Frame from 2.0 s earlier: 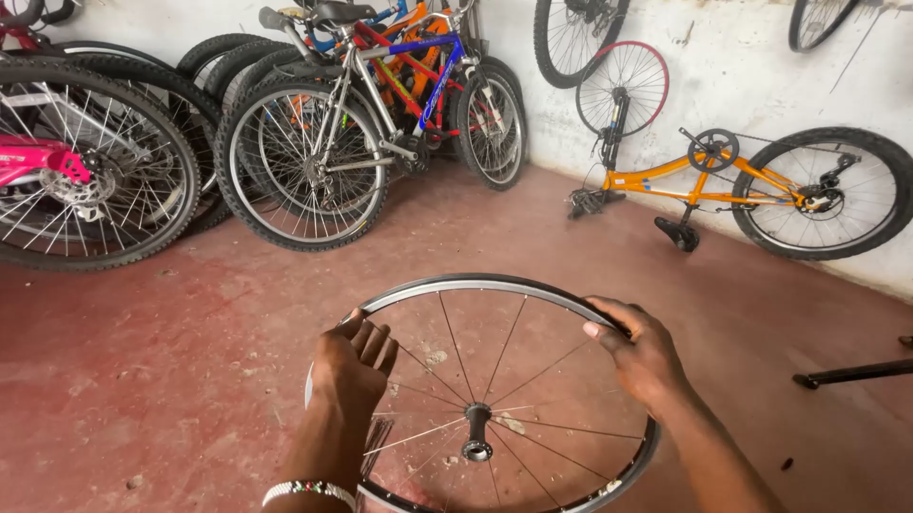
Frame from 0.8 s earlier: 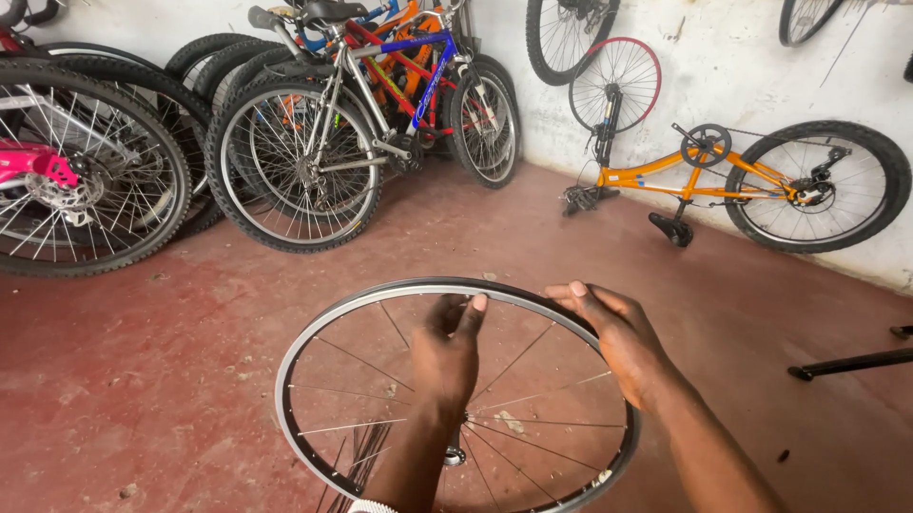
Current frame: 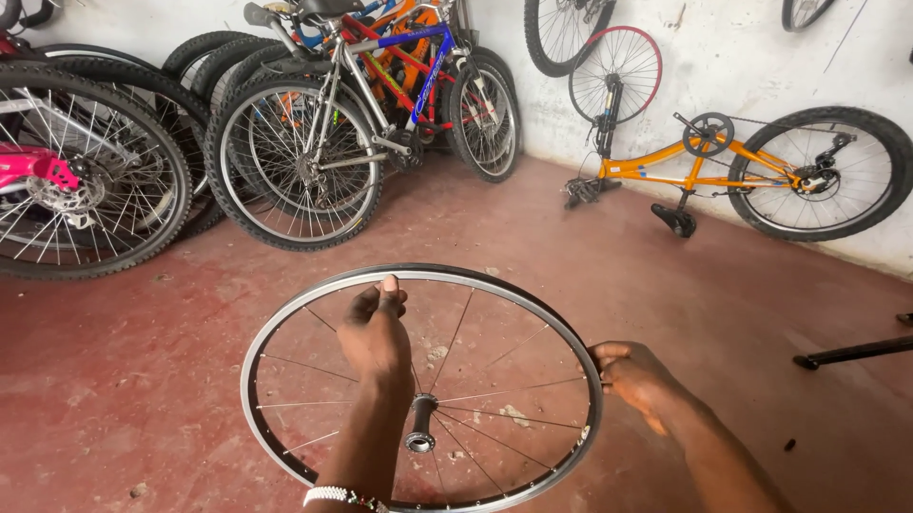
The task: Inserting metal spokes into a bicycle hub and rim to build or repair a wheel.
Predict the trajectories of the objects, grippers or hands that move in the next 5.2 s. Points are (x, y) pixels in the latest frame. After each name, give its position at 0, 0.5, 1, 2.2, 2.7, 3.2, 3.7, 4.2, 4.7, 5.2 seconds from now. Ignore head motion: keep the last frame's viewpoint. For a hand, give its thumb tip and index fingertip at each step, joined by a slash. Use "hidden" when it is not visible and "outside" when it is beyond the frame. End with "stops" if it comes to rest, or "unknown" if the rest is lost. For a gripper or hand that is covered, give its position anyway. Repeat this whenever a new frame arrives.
tireless bicycle wheel with silver and black rim: (422, 396) (416, 397) (481, 397) (488, 426) (490, 424) (486, 427) (489, 425) stops
left hand: (389, 280)/(394, 290) (375, 278)/(381, 289) (340, 397)/(334, 393) (514, 305)/(514, 312) (526, 310)/(506, 309) (503, 321)/(512, 315) (516, 309)/(508, 309) (512, 304)/(510, 308) (499, 304)/(510, 309) (507, 305)/(508, 306)
right hand: (612, 377)/(578, 369) (589, 373)/(576, 360) (583, 295)/(563, 276) (518, 295)/(499, 280) (517, 295)/(501, 279) (513, 300)/(498, 285) (519, 297)/(502, 279) (513, 297)/(496, 284) stops

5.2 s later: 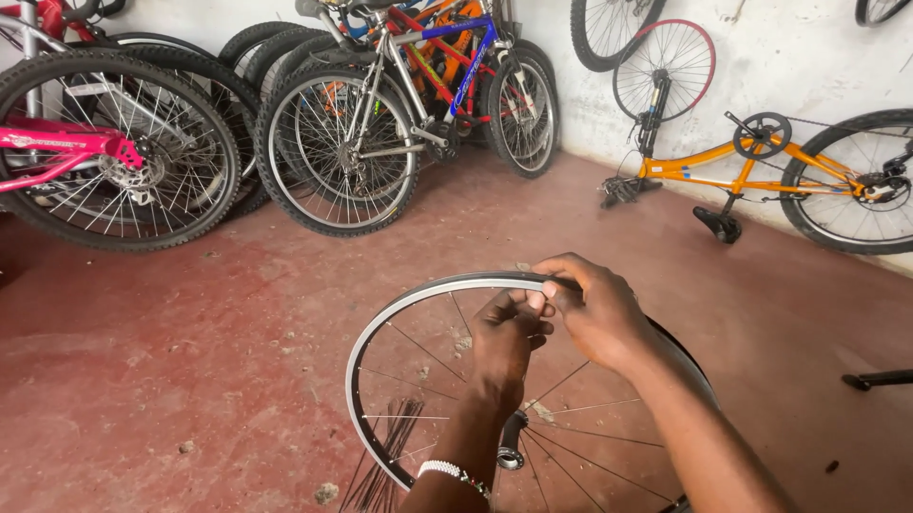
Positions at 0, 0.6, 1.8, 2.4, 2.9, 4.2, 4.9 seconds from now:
tireless bicycle wheel with silver and black rim: (524, 412) (521, 410) (517, 409) (503, 404) (494, 400) (476, 399) (478, 399)
left hand: (543, 296)/(544, 297) (548, 296)/(535, 298) (537, 302)/(533, 298) (509, 290)/(510, 291) (486, 282)/(487, 285) (522, 297)/(531, 300) (533, 297)/(522, 293)
right hand: (548, 286)/(535, 272) (548, 286)/(533, 270) (556, 278)/(536, 262) (615, 293)/(602, 299) (631, 309)/(614, 310) (590, 302)/(577, 294) (587, 301)/(575, 293)

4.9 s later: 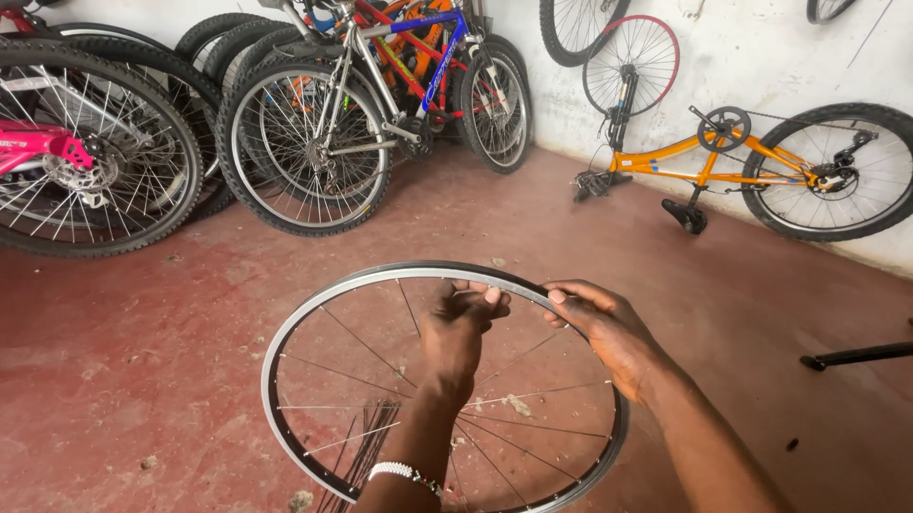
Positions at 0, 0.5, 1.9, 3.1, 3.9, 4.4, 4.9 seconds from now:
tireless bicycle wheel with silver and black rim: (445, 398) (451, 385) (527, 361) (491, 364) (506, 360) (513, 368) (470, 394)
left hand: (498, 293)/(488, 289) (494, 299)/(492, 291) (476, 282)/(479, 292) (402, 272)/(405, 271) (358, 256)/(388, 271) (394, 348)/(399, 350) (355, 474)/(356, 460)
right hand: (551, 295)/(541, 287) (555, 294)/(544, 286) (618, 289)/(628, 321) (635, 353)/(629, 341) (630, 428)/(626, 439) (643, 452)/(641, 447) (599, 463)/(604, 455)

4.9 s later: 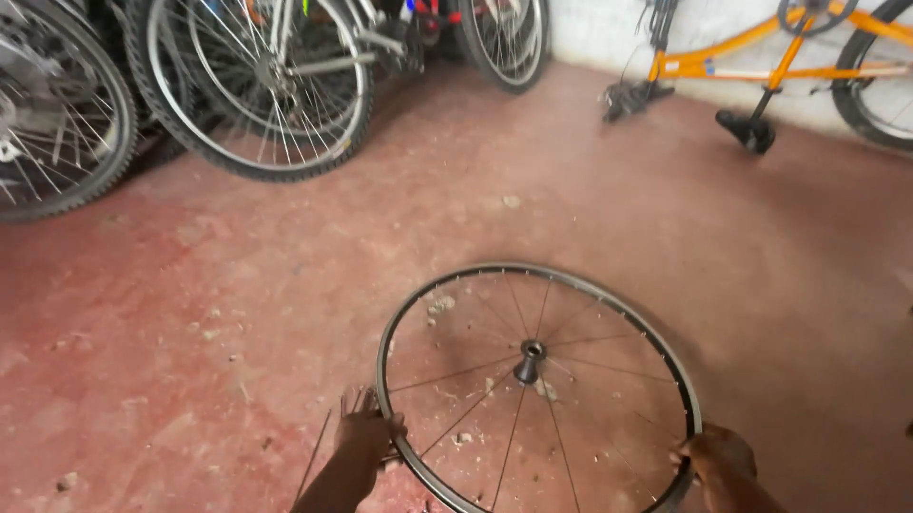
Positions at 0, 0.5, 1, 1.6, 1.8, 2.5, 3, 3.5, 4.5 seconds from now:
tireless bicycle wheel with silver and black rim: (535, 382) (500, 419) stops
small bundle of dark metal spokes: (362, 420) (362, 420) (373, 434) (394, 451) (392, 455) (403, 433) (404, 446) stops
loose bunch of dark metal spokes: hidden hidden (374, 427) (398, 440) (398, 441) (399, 425) (405, 432) stops
left hand: (396, 444)/(397, 428) (381, 438)/(385, 441) (369, 468)/(362, 465) (391, 482)/(383, 485) (399, 459)/(397, 462) (391, 442)/(399, 453) (406, 440)/(412, 439) (412, 445)/(415, 445) (412, 443)/(419, 448)
right hand: (678, 450)/(684, 440) (622, 423)/(644, 414) (502, 431)/(503, 431) (439, 476)/(442, 476) (425, 469)/(433, 460) (451, 424)/(431, 435) (420, 461)/(427, 454) (426, 454)/(433, 448) (429, 452)/(433, 450)

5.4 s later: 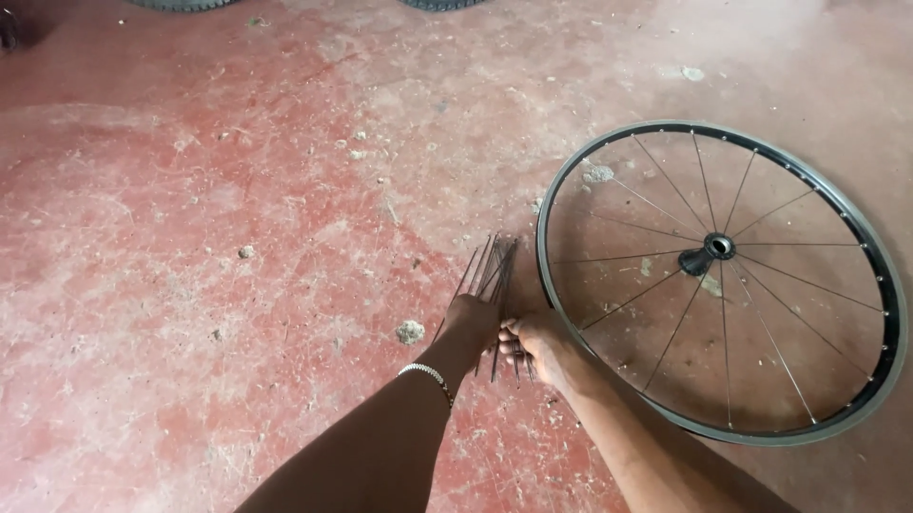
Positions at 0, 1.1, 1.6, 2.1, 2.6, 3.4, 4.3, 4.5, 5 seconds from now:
small bundle of dark metal spokes: (499, 309) (500, 308) (496, 309) (500, 310) (524, 309) (496, 322) (674, 316) (717, 353) (691, 376)
left hand: (491, 323)/(485, 331) (493, 311)/(490, 310) (488, 307)/(483, 314) (480, 307)/(489, 319) (529, 297)/(518, 309) (491, 307)/(502, 310) (567, 307)/(552, 313) (555, 287)/(532, 289) (553, 300)/(549, 306)
right hand: (512, 322)/(503, 329) (508, 299)/(498, 321) (500, 320)/(493, 328) (505, 308)/(498, 321) (511, 316)/(514, 325) (498, 334)/(490, 324) (679, 273)/(664, 283) (712, 311)/(700, 325) (677, 318)/(658, 333)

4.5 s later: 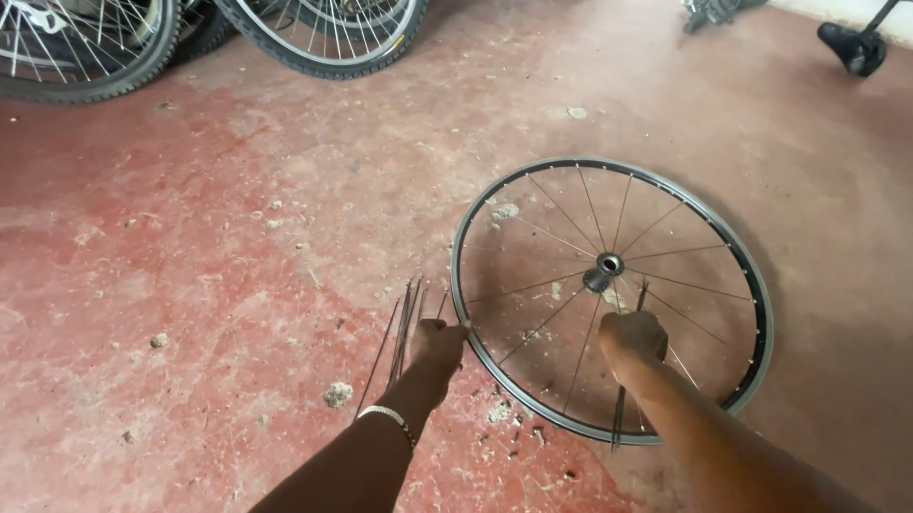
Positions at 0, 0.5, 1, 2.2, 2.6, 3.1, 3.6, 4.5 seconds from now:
tireless bicycle wheel with silver and black rim: (609, 291) (605, 288) (605, 288) (657, 214) (712, 278) (659, 206) (612, 260) (560, 288)
small bundle of dark metal spokes: (629, 362) (611, 388) (603, 380) outside outside outside outside (802, 352)
left hand: (471, 327)/(453, 331) (475, 339)/(474, 344) (482, 341)/(480, 352) (534, 180)/(464, 219) outside/(681, 293) (460, 202)/(437, 239) (576, 177)/(620, 159) (639, 139)/(623, 197)
right hand: (617, 324)/(611, 338) (591, 336)/(578, 352) (591, 334)/(589, 339) outside/(877, 209) outside outside outside (797, 157)/(722, 210)

